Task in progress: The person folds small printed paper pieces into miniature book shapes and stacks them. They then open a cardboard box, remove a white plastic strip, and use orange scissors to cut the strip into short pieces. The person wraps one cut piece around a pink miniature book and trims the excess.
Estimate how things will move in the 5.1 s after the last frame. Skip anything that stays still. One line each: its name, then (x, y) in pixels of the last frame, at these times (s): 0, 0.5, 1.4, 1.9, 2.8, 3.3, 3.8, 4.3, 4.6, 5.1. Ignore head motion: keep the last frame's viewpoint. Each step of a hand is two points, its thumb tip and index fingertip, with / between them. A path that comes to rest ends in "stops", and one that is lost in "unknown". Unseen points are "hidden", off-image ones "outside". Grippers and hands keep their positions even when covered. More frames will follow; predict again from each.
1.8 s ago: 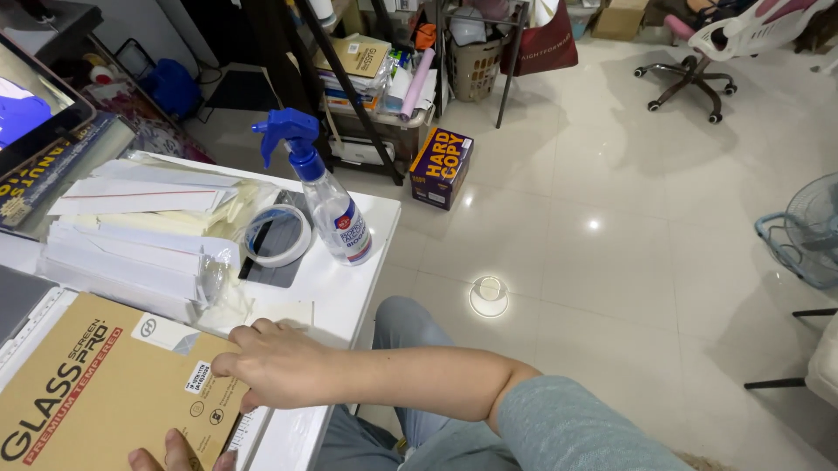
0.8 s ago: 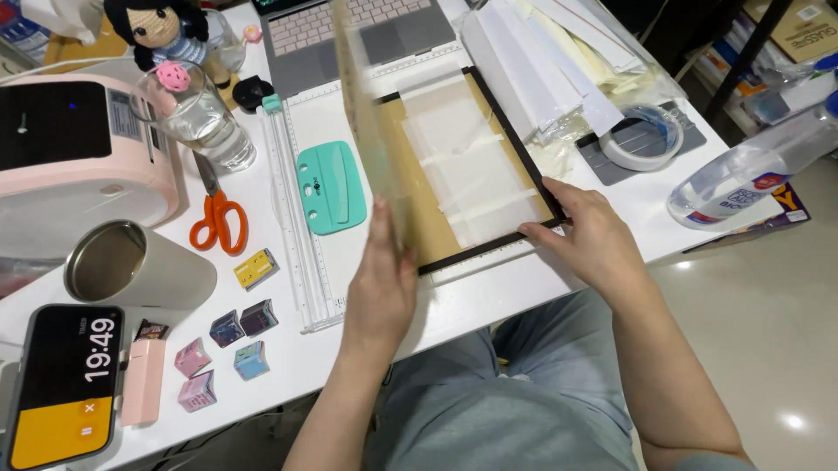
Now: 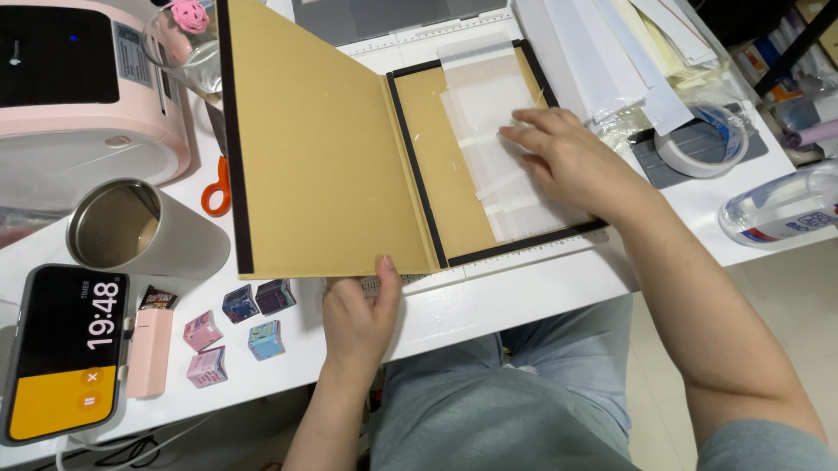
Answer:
brown cardboard screen protector box: (406, 164) (404, 152) (409, 141) (406, 147) stops
short taped sheet of white plastic strips: (504, 164) (504, 164) (506, 153) (501, 144) (511, 152) (509, 157) (501, 140) (471, 143) (486, 152) (470, 155)
left hand: (380, 261)/(362, 253) (389, 254)/(357, 223) (394, 257)/(377, 245) (395, 258)/(372, 238) (395, 260)/(369, 238) (395, 257)/(374, 237) (398, 260)/(375, 235) stops
right hand: (525, 158)/(504, 138) (495, 128)/(490, 123) (500, 101)/(514, 66) (483, 63)/(474, 61) (504, 86)/(491, 68) (500, 115)/(500, 70) (501, 64)/(490, 53) (484, 75)/(470, 60) (484, 80)/(463, 66) (475, 83)/(463, 61)

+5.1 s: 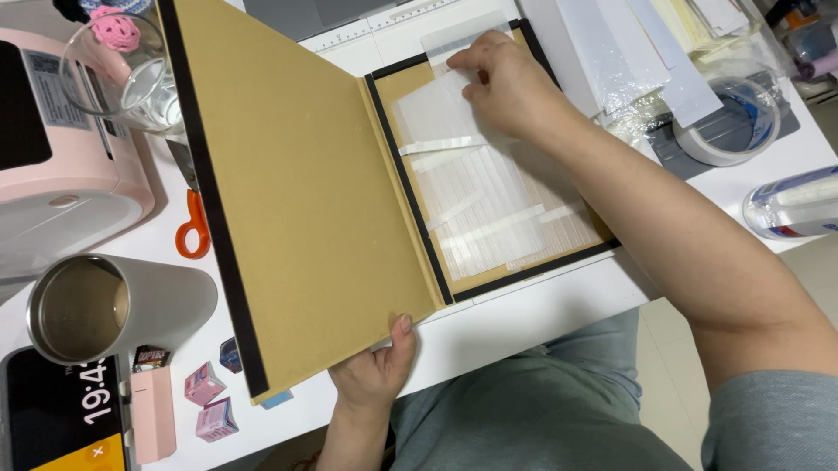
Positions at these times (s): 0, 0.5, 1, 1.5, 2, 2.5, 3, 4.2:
brown cardboard screen protector box: (399, 190) (398, 189) (401, 189) (404, 188) (425, 186) (421, 185) (501, 136) (476, 162)
long sheet of white plastic strips: (530, 177) (530, 177) (530, 177) (530, 177) (499, 149) (540, 121) (833, 52) hidden
left hand: (405, 318)/(380, 293) (407, 316)/(377, 292) (414, 315)/(383, 295) (420, 318)/(379, 290) (428, 322)/(394, 291) (437, 332)/(413, 296) (502, 304)/(495, 260) (519, 241)/(506, 215)
right hand: (467, 90)/(450, 62) (460, 123)/(457, 61) (497, 146)/(486, 142) (527, 107)/(530, 64) (505, 88)/(518, 63) (549, 20)/(545, 18) outside (535, 212)/(540, 191)

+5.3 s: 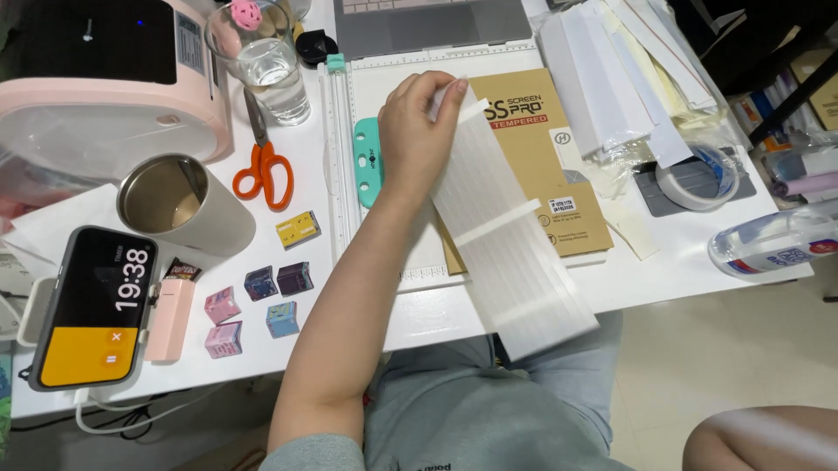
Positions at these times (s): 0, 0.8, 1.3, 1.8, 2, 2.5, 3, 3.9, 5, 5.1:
brown cardboard screen protector box: (530, 170) (530, 170) (530, 170) (530, 170) (530, 170) (579, 153) (598, 141) (574, 118) (555, 191) (548, 188)
long sheet of white plastic strips: (504, 222) (502, 254) (508, 244) (697, 172) (733, 188) (756, 190) (645, 172) (513, 176) hidden hidden
single white plastic strip: hidden (390, 169) (373, 189) stops
left hand: (461, 81)/(458, 91) (521, 162)/(507, 144) (501, 139)/(513, 124) (553, 197)/(518, 112) (565, 263)/(556, 185) (592, 245)/(583, 200) (511, 233)/(499, 168) (523, 244)/(486, 164) (469, 262)/(449, 220) (469, 263)/(450, 220)

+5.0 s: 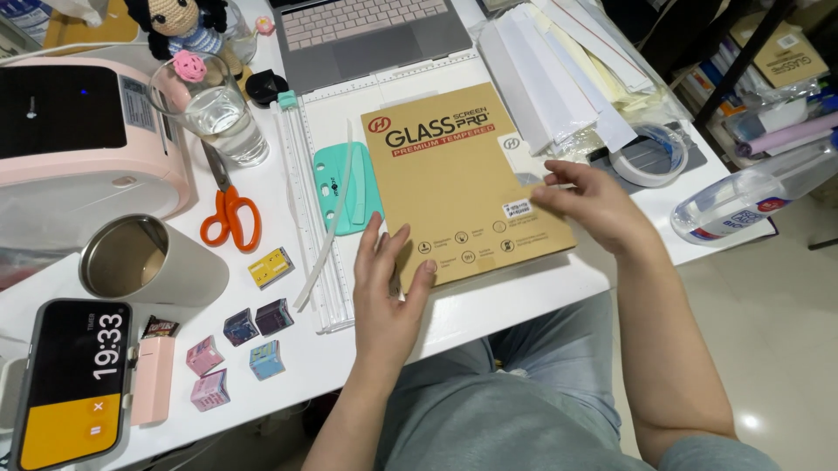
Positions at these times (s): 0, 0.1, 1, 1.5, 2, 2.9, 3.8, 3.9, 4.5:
brown cardboard screen protector box: (465, 183) (458, 180) (558, 55) (495, 135) stops
single white plastic strip: (337, 218) (337, 218) (335, 194) (352, 217) (428, 243) (422, 203) (429, 191) (427, 196) (441, 196)
left hand: (430, 265)/(405, 227) (429, 265)/(405, 227) (361, 258)/(342, 232) (333, 252)/(342, 215) (425, 278)/(415, 244) (394, 327)/(391, 303) (401, 338)/(398, 314) (407, 343)/(396, 308) (219, 373)/(185, 363)
right hand: (531, 193)/(550, 167) (539, 194)/(548, 157) (662, 62)/(669, 50) (546, 74)/(548, 52) (418, 205)/(412, 187) (421, 186)/(421, 167) (450, 141)/(448, 130) (442, 146)/(432, 121) (440, 156)/(435, 116)

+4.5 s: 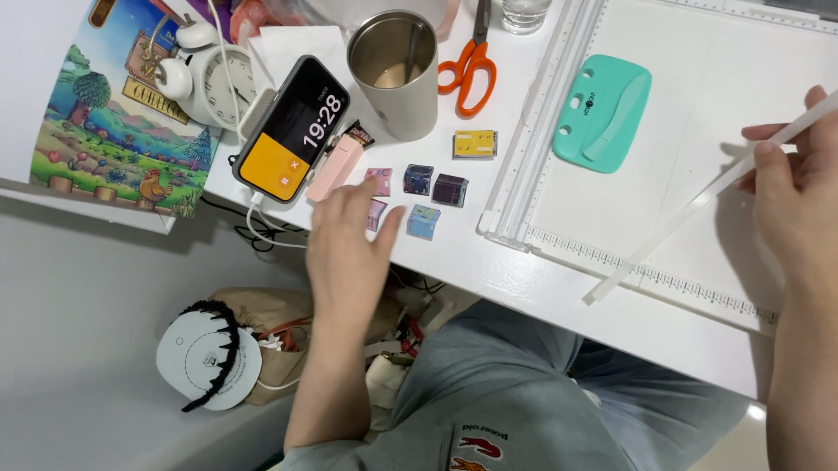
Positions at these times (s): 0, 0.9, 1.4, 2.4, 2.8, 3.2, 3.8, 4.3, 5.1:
single white plastic strip: (714, 190) (708, 183) (697, 204) stops
orange-handled scissors: (474, 55) (474, 55) (486, 47) (507, 48) (606, 121) (733, 205) (832, 282) (777, 260) (733, 271)
left hand: (404, 210)/(382, 181) (420, 200)/(392, 164) (479, 109)/(501, 59) (524, 83)/(525, 54) (588, 156)/(593, 115) (655, 278)/(674, 228) (718, 351)/(742, 292) (679, 335)/(707, 300) (781, 306)/(684, 130)
right hand: (770, 144)/(815, 92) (739, 162)/outside outside (834, 126)/outside (750, 178)/(743, 163) (722, 267)/(748, 242) (816, 355)/(801, 311) (727, 357)/(729, 334) (752, 348)/(765, 324)

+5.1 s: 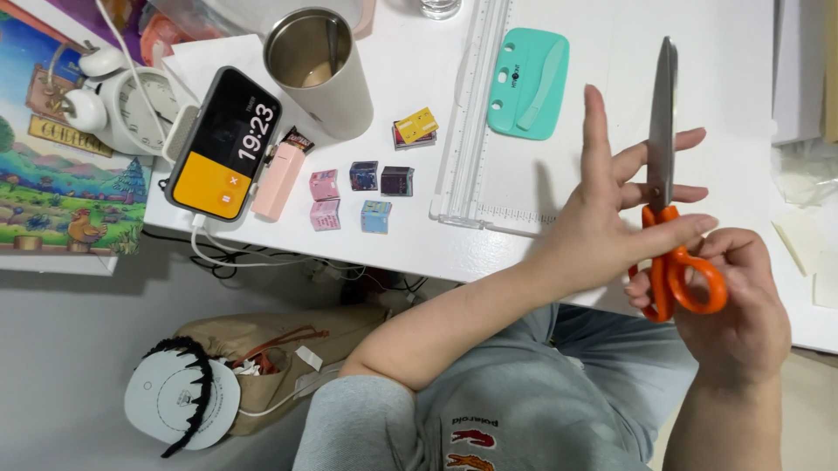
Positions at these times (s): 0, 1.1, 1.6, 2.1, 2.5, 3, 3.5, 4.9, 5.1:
orange-handled scissors: (663, 209) (755, 252) (780, 246) (783, 240) (756, 254) (752, 252) (770, 245) (760, 254) (781, 237)
pink miniature book: (323, 184) (318, 182) (446, 162) (516, 177) stops
dark blue miniature book: (363, 175) (363, 175) (363, 175) (363, 175) (363, 175) (361, 172) (355, 170) (562, 149) (562, 149)
left hand: (703, 231)/(593, 83) (332, 185)/(299, 149) (447, 178)/(453, 123) (473, 190)/(487, 123) (368, 180)/(339, 144) (371, 170)/(354, 150) (366, 175)/(354, 133) (418, 181)/(388, 156) (413, 179)/(382, 172)
right hand: (696, 280)/(704, 255) (763, 250)/(743, 236) (757, 249)/(796, 202) (751, 244)/(784, 208) (747, 247)/(735, 237) (752, 247)/(736, 238) (749, 249)/(784, 200) (749, 247)/(741, 236) (752, 244)/(786, 207)

